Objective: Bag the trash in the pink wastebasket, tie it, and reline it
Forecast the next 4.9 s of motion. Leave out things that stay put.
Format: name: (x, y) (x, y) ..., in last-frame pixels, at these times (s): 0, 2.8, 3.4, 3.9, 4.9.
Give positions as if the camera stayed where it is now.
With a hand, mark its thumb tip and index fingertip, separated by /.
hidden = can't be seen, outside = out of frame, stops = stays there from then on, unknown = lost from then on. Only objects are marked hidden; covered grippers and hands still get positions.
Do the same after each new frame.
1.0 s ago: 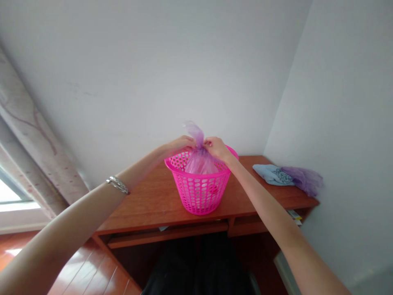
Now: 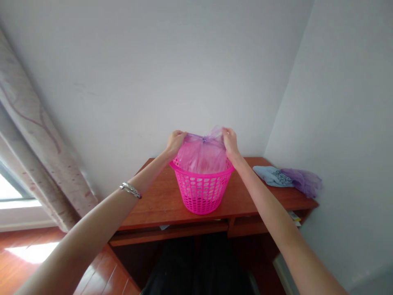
translucent purple trash bag: (202, 156) (207, 154) (208, 162) (195, 169) (199, 171)
left hand: (188, 134)/(189, 138) (199, 150)/(195, 146) (186, 167)/(192, 170) unknown

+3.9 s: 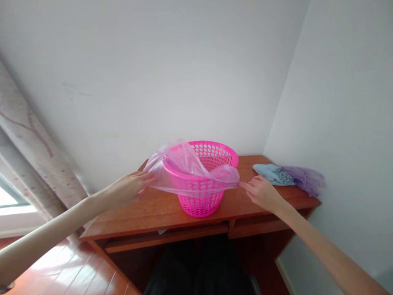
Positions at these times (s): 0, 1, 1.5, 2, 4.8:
translucent purple trash bag: (192, 170) (196, 172) (198, 171) (200, 171) (196, 189)
right hand: (248, 189)/(239, 186) (222, 138)/(216, 138) unknown

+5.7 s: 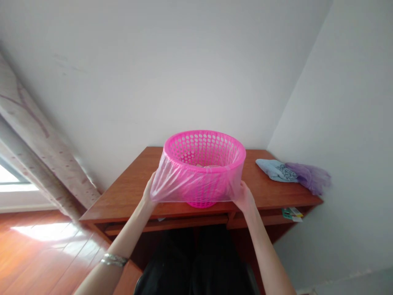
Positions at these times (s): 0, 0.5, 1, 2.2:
translucent purple trash bag: (198, 180) (199, 178) (204, 184) (207, 174)
right hand: (236, 180)/(233, 178) (240, 175)/(239, 172) (248, 192)/(245, 190) (247, 173)/(251, 171)

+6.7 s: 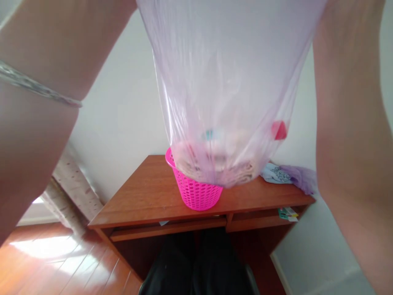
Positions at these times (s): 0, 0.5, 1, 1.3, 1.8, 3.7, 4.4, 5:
translucent purple trash bag: hidden (210, 198) (204, 176) (203, 169) (201, 188) (206, 196) stops

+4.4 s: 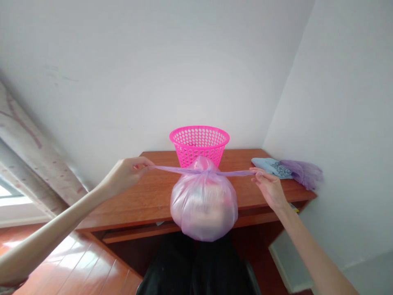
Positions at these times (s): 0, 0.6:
left hand: (153, 167)/(155, 170) (205, 113)/(211, 124)
right hand: (255, 175)/(254, 171) (208, 129)/(207, 135)

